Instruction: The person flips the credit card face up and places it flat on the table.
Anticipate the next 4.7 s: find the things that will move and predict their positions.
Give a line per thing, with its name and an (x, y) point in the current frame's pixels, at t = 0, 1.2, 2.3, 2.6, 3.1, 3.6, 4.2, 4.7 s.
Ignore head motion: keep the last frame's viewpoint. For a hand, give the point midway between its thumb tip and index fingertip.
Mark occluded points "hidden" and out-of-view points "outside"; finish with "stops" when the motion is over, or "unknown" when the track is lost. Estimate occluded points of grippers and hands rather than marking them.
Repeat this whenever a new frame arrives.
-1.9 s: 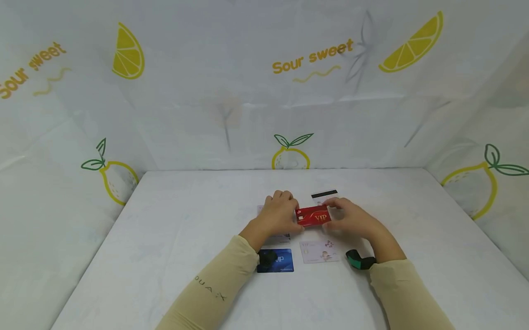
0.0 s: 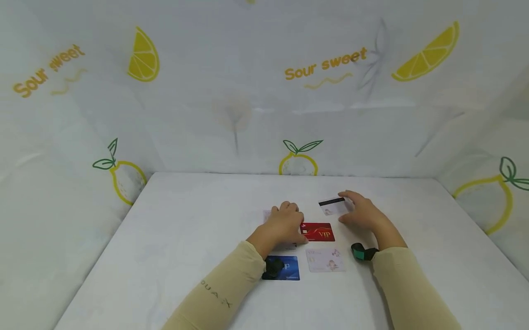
pale pink card with black magnetic stripe: (334, 206) (306, 210) (308, 206) (310, 203) (309, 199) (316, 192) stops
left hand: (311, 234) (304, 206) (303, 207) (304, 204) (309, 199) (310, 195) (314, 201) (308, 199)
right hand: (344, 207) (315, 208) (323, 207) (325, 203) (312, 199) (316, 192) (321, 188) (324, 188)

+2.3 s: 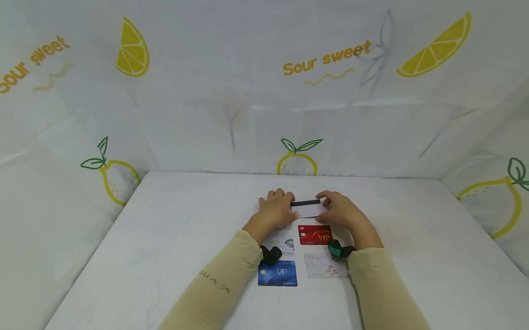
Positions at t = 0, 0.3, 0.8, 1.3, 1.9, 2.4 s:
pale pink card with black magnetic stripe: (307, 208) (309, 205) (308, 201) (315, 194) stops
left hand: (302, 209) (303, 206) (308, 201) (310, 197) (313, 202) (307, 201)
right hand: (323, 208) (325, 205) (311, 201) (316, 194) (321, 190) (324, 190)

